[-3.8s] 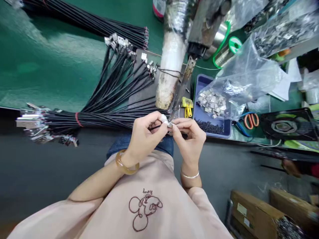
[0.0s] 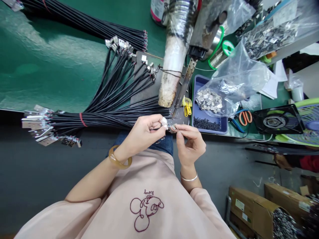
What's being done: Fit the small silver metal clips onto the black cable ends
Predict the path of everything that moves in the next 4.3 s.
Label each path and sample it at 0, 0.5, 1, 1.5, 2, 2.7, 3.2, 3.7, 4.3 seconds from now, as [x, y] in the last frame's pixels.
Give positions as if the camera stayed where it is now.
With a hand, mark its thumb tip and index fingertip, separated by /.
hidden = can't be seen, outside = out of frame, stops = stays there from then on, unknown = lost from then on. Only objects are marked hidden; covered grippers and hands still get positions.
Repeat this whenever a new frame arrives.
black cable with metal plug: [156, 127] [157, 124] stops
left hand: [166, 128]/[163, 133] [167, 123]/[166, 130] [168, 121]/[168, 126] [168, 121]/[169, 125] [167, 123]/[169, 126] [168, 121]/[172, 125] [169, 123]/[171, 125] [168, 124]/[170, 128] [168, 122]/[169, 125]
right hand: [178, 133]/[178, 133] [174, 129]/[174, 131] [174, 127]/[174, 130] [174, 127]/[174, 130] [173, 129]/[172, 133] [175, 125]/[174, 126] [175, 128]/[176, 130] [175, 127]/[175, 130] [173, 126]/[173, 129]

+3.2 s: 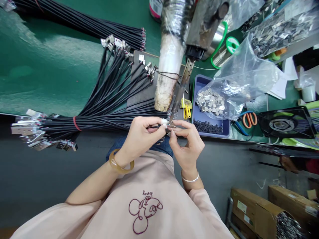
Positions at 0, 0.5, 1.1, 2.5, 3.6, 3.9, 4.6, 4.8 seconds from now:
black cable with metal plug: [155, 126] [153, 128] [152, 127] [152, 133] [154, 132] [153, 133] [153, 130] [153, 129]
small silver metal clip: hidden hidden hidden [201, 110] [172, 125] [172, 129] [171, 129] [171, 126]
left hand: [166, 128]/[169, 130] [165, 129]/[167, 132] [165, 126]/[166, 130] [164, 134]/[165, 134] [163, 133]/[161, 135] [163, 135]/[161, 137] [165, 130]/[166, 132] [166, 128]/[166, 131]
right hand: [173, 132]/[173, 135] [172, 132]/[172, 135] [171, 130]/[170, 134] [201, 111]/[201, 114] [171, 130]/[171, 129] [176, 127]/[176, 124] [201, 133]/[205, 128] [177, 132]/[177, 132]

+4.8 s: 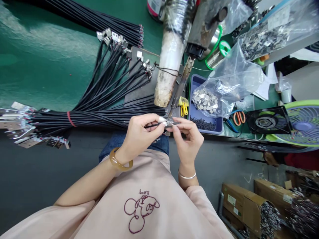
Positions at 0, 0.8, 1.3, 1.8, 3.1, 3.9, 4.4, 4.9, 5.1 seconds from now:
black cable with metal plug: [153, 125] [153, 126] [154, 133] [145, 140] [153, 132] [153, 133] [153, 132] [153, 127] [153, 126]
small silver metal clip: [169, 122] [167, 123] [167, 133] hidden hidden hidden hidden hidden hidden
small silver metal clip: hidden hidden hidden [203, 108] [170, 127] [168, 131] [175, 128] [173, 123] [173, 121]
left hand: [165, 124]/[165, 127] [164, 124]/[166, 127] [162, 133]/[162, 138] [158, 139]/[159, 140] [169, 132]/[161, 139] [170, 136]/[161, 143] [172, 134]/[168, 133] [168, 128]/[166, 128] [169, 125]/[167, 125]
right hand: [175, 128]/[175, 128] [172, 128]/[172, 132] [246, 128]/[243, 127] [202, 108]/[200, 109] [172, 129]/[169, 130] [170, 136]/[166, 136] [181, 135]/[178, 133] [177, 131]/[175, 134] [173, 131]/[172, 136]

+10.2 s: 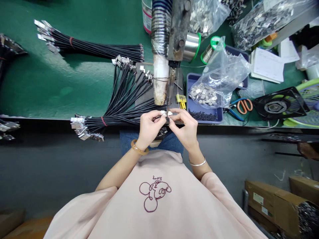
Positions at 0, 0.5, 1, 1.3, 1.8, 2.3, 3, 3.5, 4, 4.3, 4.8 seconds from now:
black cable with metal plug: [157, 119] [157, 119] [156, 120] [156, 118] [157, 119] [155, 120] [155, 119] [156, 122] [155, 125] [157, 126] [155, 125]
small silver metal clip: [170, 114] [170, 115] [169, 115] [169, 114] [169, 116] [168, 117] [167, 116] [171, 118] [169, 122] hidden hidden
left hand: [165, 117]/[168, 117] [165, 119]/[167, 119] [166, 118]/[167, 119] [166, 116]/[167, 118] [166, 118]/[167, 122] [167, 119]/[167, 118] [166, 117]/[166, 117] [167, 121]/[166, 123] [165, 124]/[164, 125] [165, 126]/[165, 128] [168, 128]/[165, 129]
right hand: [171, 119]/[171, 123] [171, 121]/[171, 124] [170, 119]/[170, 123] [170, 118]/[170, 122] [172, 119]/[172, 123] [170, 120]/[171, 123] [170, 119]/[169, 124] [176, 115]/[177, 117] [179, 117]/[178, 118] [167, 124]/[170, 128] [198, 111]/[199, 112]

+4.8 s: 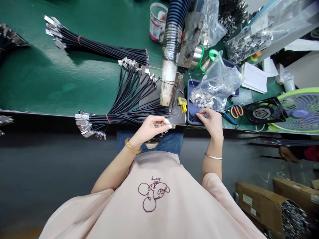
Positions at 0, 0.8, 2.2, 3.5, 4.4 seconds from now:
small black plastic piece: [197, 114] [192, 116] [172, 122] [171, 121] hidden
left hand: [172, 128]/[169, 129] [171, 122]/[166, 123] [170, 124]/[166, 125] [171, 124]/[169, 123] [173, 122]/[168, 123]
right hand: [198, 113]/[199, 115] [192, 116]/[192, 115] [174, 121]/[173, 123] [172, 121]/[173, 124] [202, 130]/[197, 127]

